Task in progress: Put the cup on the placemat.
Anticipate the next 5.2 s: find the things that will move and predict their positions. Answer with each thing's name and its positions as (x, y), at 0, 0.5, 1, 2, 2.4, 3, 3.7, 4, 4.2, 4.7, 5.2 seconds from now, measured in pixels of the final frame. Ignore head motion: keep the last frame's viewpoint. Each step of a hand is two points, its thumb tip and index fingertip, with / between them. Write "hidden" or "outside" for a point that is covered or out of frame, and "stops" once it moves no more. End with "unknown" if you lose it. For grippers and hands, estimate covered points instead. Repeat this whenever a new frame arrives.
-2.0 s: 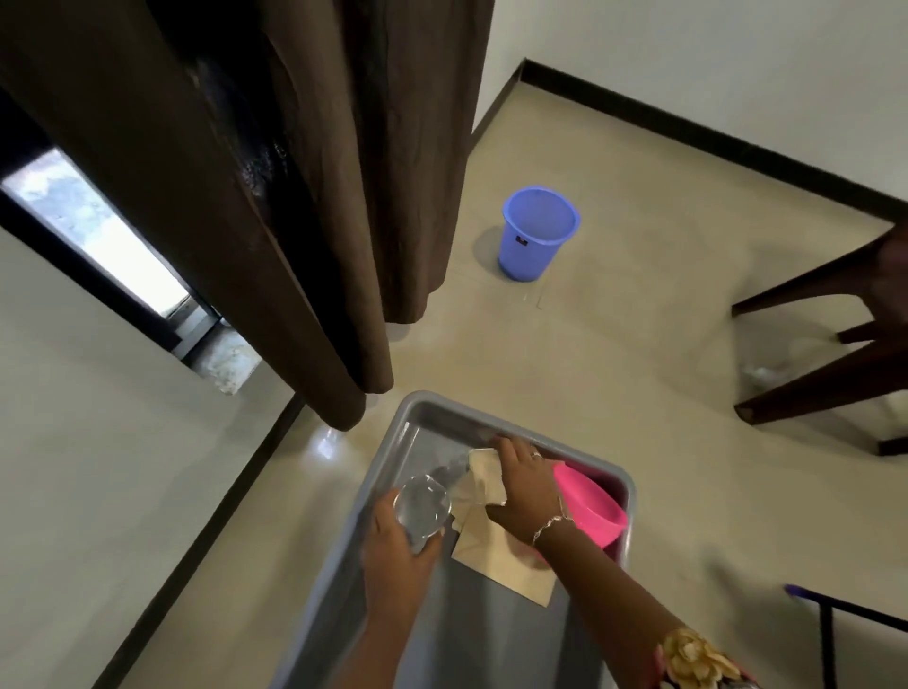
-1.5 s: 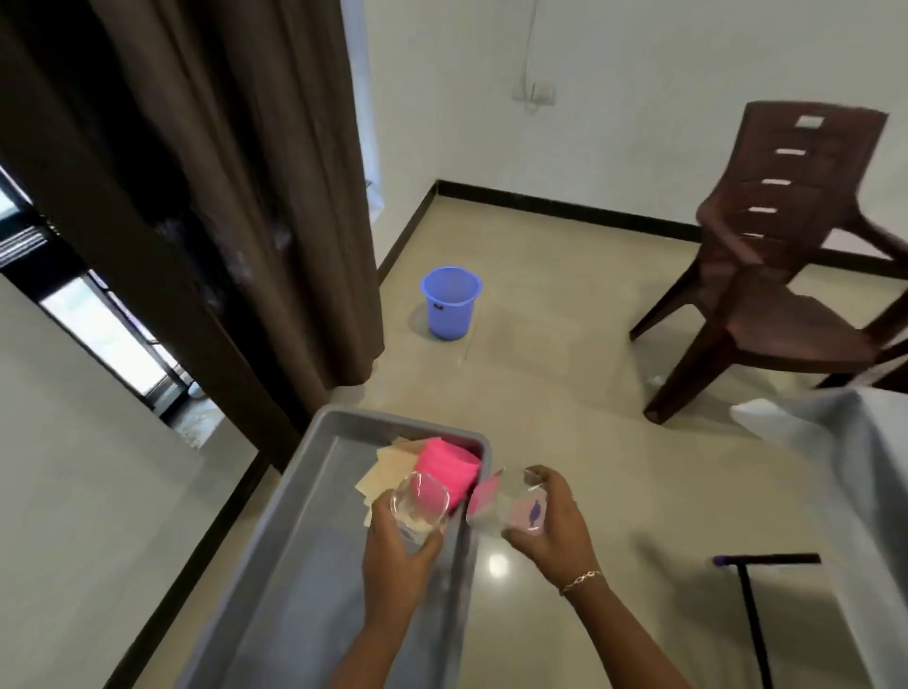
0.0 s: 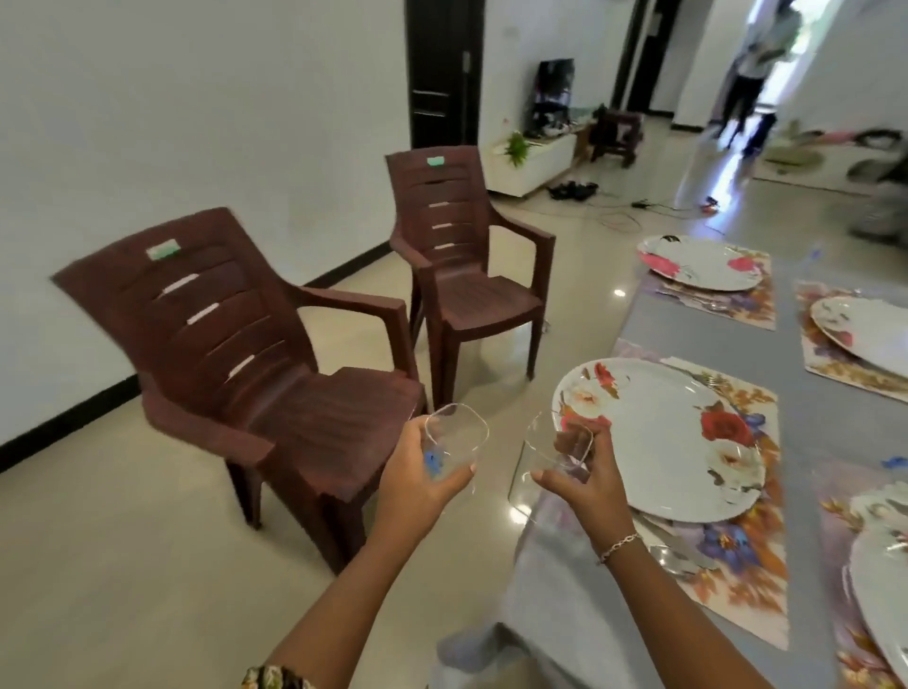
clear drinking glass: (454, 443) (568, 352) (684, 348) (712, 361) (699, 337) (664, 233) (763, 239) (782, 252) (775, 254) (770, 237) hidden
clear drinking glass: (549, 466) (605, 362) (730, 449) (808, 569) (759, 463) hidden hidden hidden hidden hidden hidden
left hand: (478, 463)/(449, 422) (584, 377)/(571, 341) (694, 388)/(706, 353) (708, 398)/(737, 372) (704, 375)/(728, 348) (658, 244)/(675, 240) (716, 229)/(732, 228) (737, 234)/(754, 233) (742, 237)/(762, 238) (737, 241)/(749, 243) (624, 294)/(629, 306)
right hand: (526, 477)/(562, 421) (591, 411)/(638, 396) (689, 427)/(768, 464) (772, 525)/(858, 593) (725, 415)/(794, 436) (640, 276)/(684, 267) (746, 257)/(775, 270) (767, 276)/(797, 283) (761, 283)/(784, 286) (737, 270)/(771, 281) (590, 317)/(609, 320)

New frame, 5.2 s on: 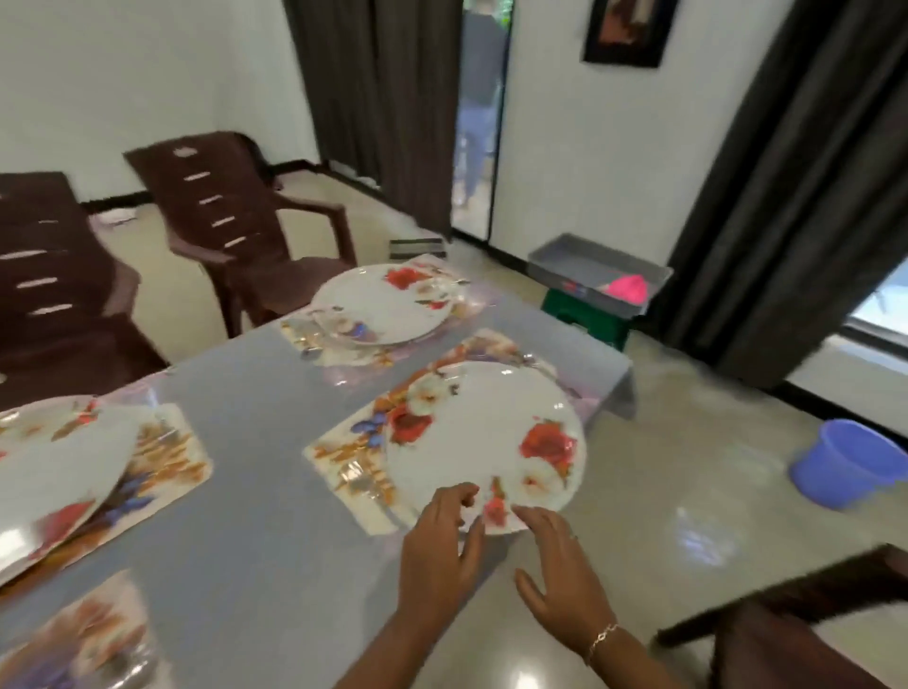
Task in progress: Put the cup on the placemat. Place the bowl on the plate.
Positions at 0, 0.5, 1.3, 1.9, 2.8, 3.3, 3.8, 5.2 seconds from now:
pink plastic bowl: (627, 290) (627, 290) (627, 290) (627, 290) (619, 283) (654, 242) (619, 224) (357, 170)
pink plastic bowl: hidden hidden hidden hidden hidden hidden (631, 222) (356, 194)
pink plastic bowl: hidden hidden hidden hidden hidden hidden (633, 225) (361, 197)
pink plastic bowl: hidden hidden hidden hidden hidden hidden (636, 227) (365, 199)
left hand: (484, 513)/(486, 492) (698, 388)/(690, 380) (666, 259)/(662, 255) (645, 264)/(622, 262) (612, 269)/(605, 281) (643, 228)/(654, 241) (628, 211)/(619, 227) (351, 191)/(349, 199)
right hand: (513, 567)/(511, 502) (725, 437)/(729, 397) (718, 287)/(715, 267) (667, 268)/(658, 262) (629, 269)/(623, 274) (663, 232)/(658, 230) (628, 204)/(621, 203) (360, 158)/(361, 154)

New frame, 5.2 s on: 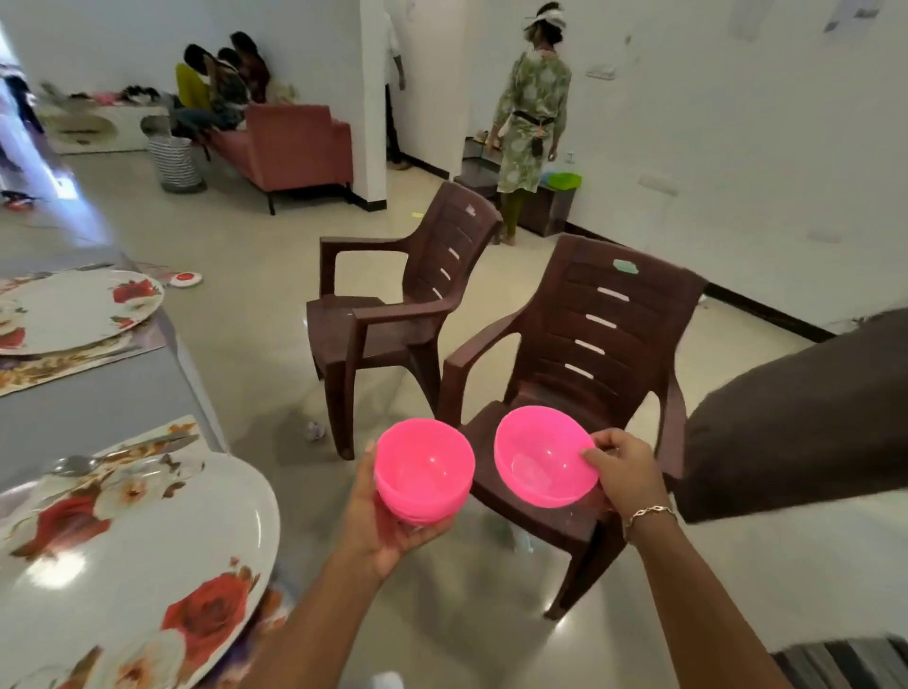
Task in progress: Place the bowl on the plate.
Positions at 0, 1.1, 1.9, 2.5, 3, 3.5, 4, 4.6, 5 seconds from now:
pink plastic bowl: (545, 456) (225, 333) (68, 486) (39, 537) (30, 543) stops
pink plastic bowl: (424, 466) (158, 381) outside outside (58, 353) (97, 245) (43, 271) (20, 294) (20, 294)
pink plastic bowl: (424, 479) (169, 383) outside outside (67, 352) (91, 286) outside outside (39, 172)
pink plastic bowl: (424, 489) (176, 386) (5, 597) (7, 548) (74, 354) (98, 289) outside outside (43, 178)
left hand: (377, 448)/(420, 457) (115, 385)/(139, 389) outside outside (2, 359)/(44, 364) (57, 280)/(79, 289) outside outside (15, 172)/(32, 179)
right hand: (580, 449)/(578, 448) (242, 317)/(239, 310) (76, 451)/(64, 448) (25, 507)/(30, 498) (69, 330)/(52, 329) (110, 229)/(95, 228) (65, 262)/(52, 261) (30, 249)/(33, 250) (48, 164)/(44, 161)

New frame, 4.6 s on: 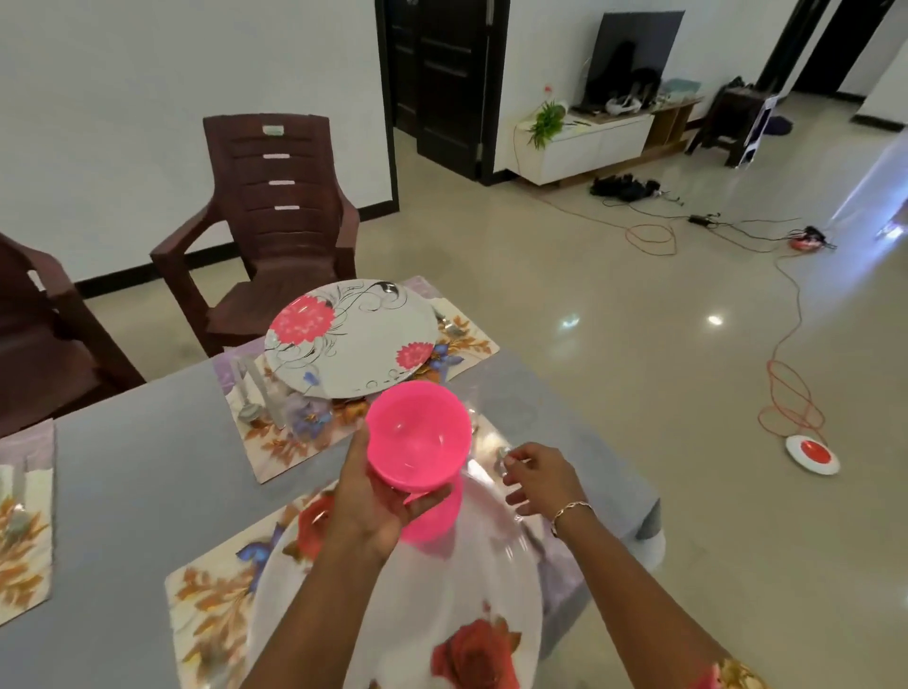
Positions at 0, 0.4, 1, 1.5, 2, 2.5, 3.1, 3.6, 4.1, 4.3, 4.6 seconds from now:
pink plastic bowl: (418, 433) (671, 371) (726, 273) (629, 200) (512, 169) (380, 188) (289, 240) (300, 340) (331, 394) (332, 396) (358, 403)
pink plastic bowl: (418, 443) (697, 372) (713, 262) (613, 202) (513, 175) (393, 193) (342, 213) (384, 307) (414, 327) (391, 321) (265, 312)
left hand: (375, 420)/(408, 425) (655, 351)/(675, 363) (692, 254)/(702, 262) (591, 204)/(594, 211) (498, 185)/(495, 193) (384, 208)/(378, 216) (350, 232)/(342, 229) (414, 306)/(397, 330) (442, 321)/(428, 348) (423, 316)/(407, 340) (296, 313)/(284, 336)
right hand: (506, 460)/(504, 466) (725, 365)/(729, 353) (779, 255)/(759, 249) (657, 188)/(650, 181) (526, 159)/(519, 155) (385, 179)/(381, 177) (281, 222)/(277, 223) (283, 312)/(283, 315) (311, 366)/(314, 368) (302, 368)/(296, 375) (225, 322)/(235, 323)

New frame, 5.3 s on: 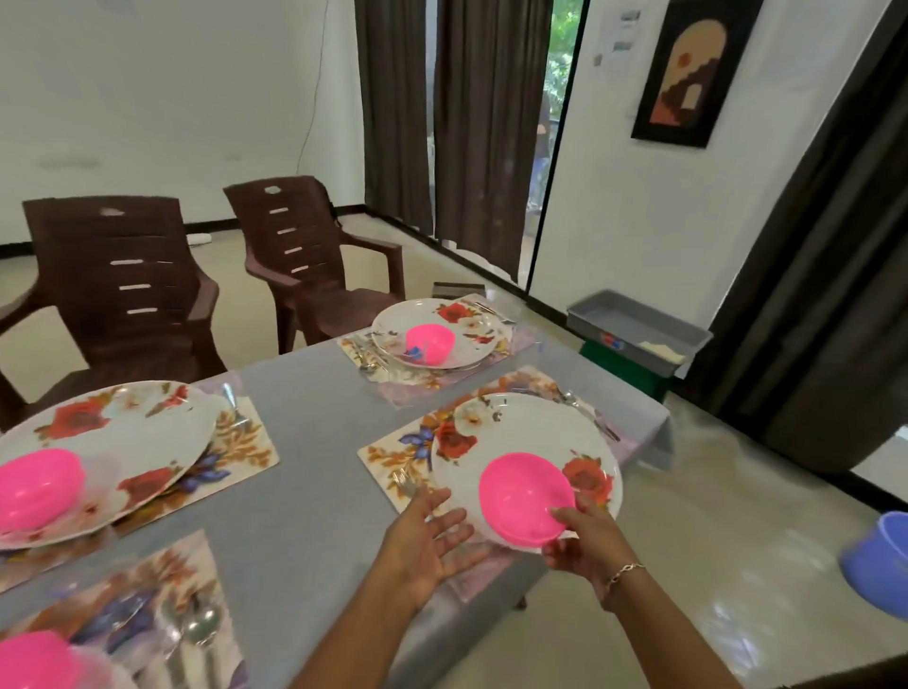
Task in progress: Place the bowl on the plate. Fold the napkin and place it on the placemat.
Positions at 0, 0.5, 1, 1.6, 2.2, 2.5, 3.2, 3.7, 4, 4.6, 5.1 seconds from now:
pink plastic bowl: (526, 499) (530, 413) (530, 403) stops
beige paper napkin: hidden hidden hidden hidden (681, 303) (674, 311) (657, 348) (660, 349) (661, 349) (660, 269) (671, 233)
left hand: (430, 480)/(458, 496) (461, 395)/(484, 403) (511, 361)/(526, 365) (649, 313)/(664, 320) (650, 290)/(659, 296) (653, 284)/(661, 290) (645, 307)/(652, 310) (638, 312)/(643, 318) (642, 314)/(647, 321) (649, 297)/(648, 305) (683, 244)/(646, 266)
right hand: (548, 520)/(543, 494) (551, 426)/(547, 411) (558, 387)/(560, 392) (696, 353)/(696, 352) (690, 317)/(691, 318) (690, 316)/(691, 315) (665, 341)/(657, 345) (650, 345)/(651, 341) (648, 346)/(651, 338) (651, 267)/(657, 263) (675, 212)/(674, 213)

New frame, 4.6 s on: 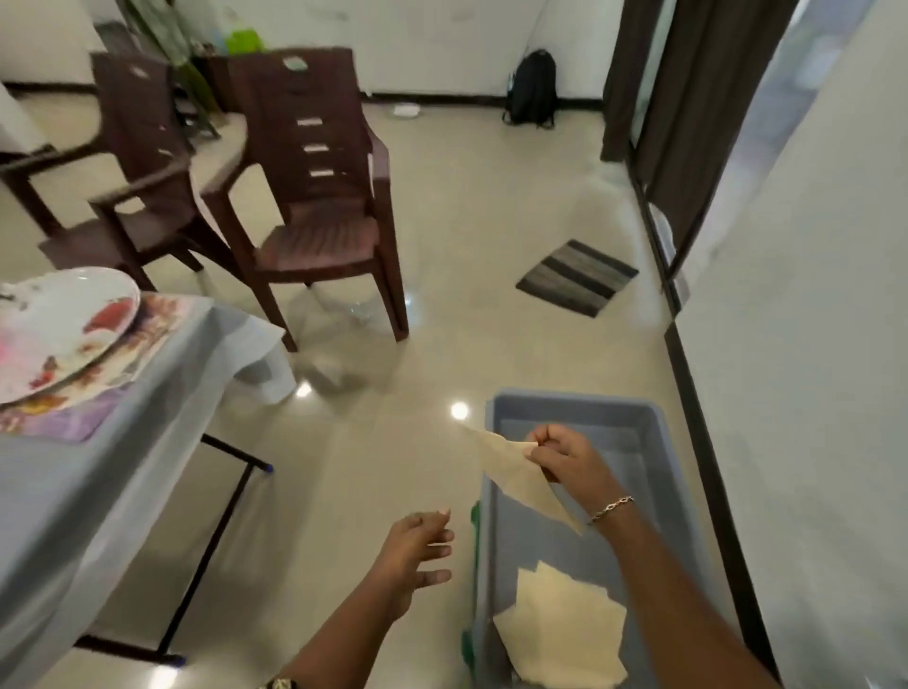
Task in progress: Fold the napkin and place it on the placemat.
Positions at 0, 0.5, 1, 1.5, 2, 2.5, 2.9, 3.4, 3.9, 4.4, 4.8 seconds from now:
beige paper napkin: (522, 475) (184, 440) outside outside outside outside outside outside outside outside outside
left hand: (448, 512)/(450, 523) (123, 512)/(264, 460) outside outside outside outside outside outside outside outside outside
right hand: (521, 452)/(528, 455) (190, 376)/(178, 378) outside outside outside outside outside outside outside outside outside

